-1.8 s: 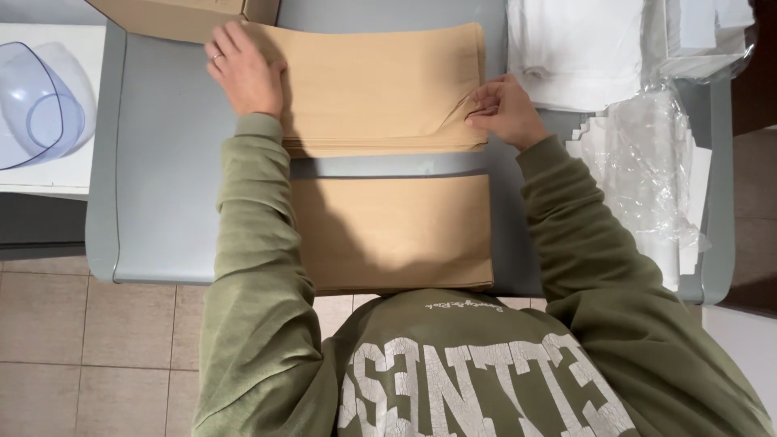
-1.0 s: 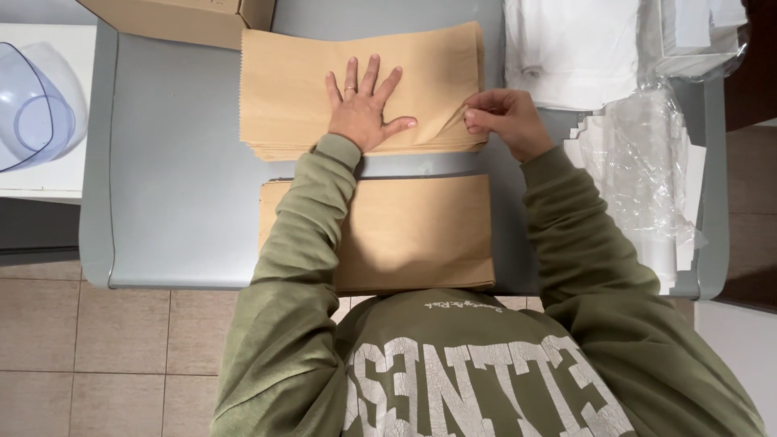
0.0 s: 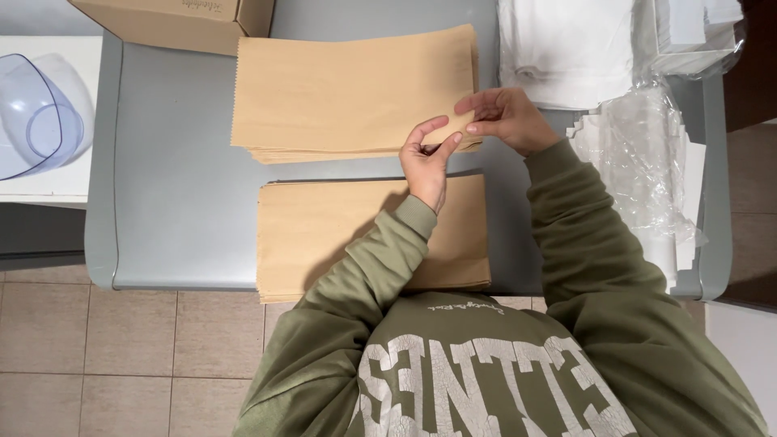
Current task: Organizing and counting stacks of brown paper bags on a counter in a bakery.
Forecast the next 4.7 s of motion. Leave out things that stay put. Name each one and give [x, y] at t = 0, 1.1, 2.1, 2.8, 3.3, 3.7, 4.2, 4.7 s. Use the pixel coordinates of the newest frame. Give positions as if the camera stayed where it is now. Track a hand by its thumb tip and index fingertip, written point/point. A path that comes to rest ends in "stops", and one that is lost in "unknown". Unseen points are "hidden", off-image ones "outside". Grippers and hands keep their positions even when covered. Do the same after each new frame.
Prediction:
left hand: [460, 135]/[446, 118] [450, 127]/[436, 116] [297, 108]/[271, 84] [341, 96]/[323, 63] [291, 87]/[262, 49] [315, 206]/[306, 167] [344, 251]/[328, 185] [439, 197]/[437, 192]
right hand: [468, 132]/[459, 113] [462, 117]/[458, 113] [457, 126]/[478, 85] [386, 125]/[407, 71] [429, 143]/[459, 71] [456, 218]/[466, 176] [455, 236]/[461, 197] [461, 222]/[471, 199]

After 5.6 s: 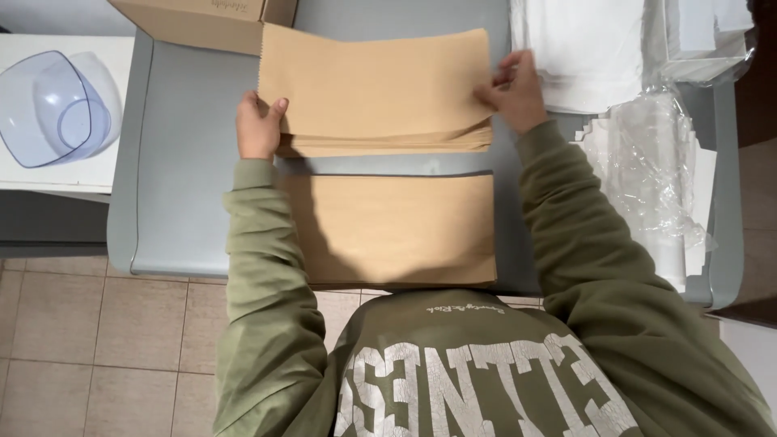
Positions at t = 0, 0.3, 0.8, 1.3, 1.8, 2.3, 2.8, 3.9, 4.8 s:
left hand: [283, 99]/[269, 99] [290, 105]/[266, 104] [330, 130]/[308, 109] [391, 222]/[386, 169] [391, 222]/[386, 170] [392, 222]/[385, 171] [392, 222]/[385, 171] [458, 196]/[454, 185] [450, 199]/[439, 154]
right hand: [479, 85]/[503, 65] [469, 101]/[485, 79] [487, 160]/[501, 153] [470, 213]/[479, 171] [470, 213]/[483, 170] [471, 212]/[485, 172] [471, 212]/[488, 174] [481, 206]/[497, 197] [480, 212]/[490, 211]

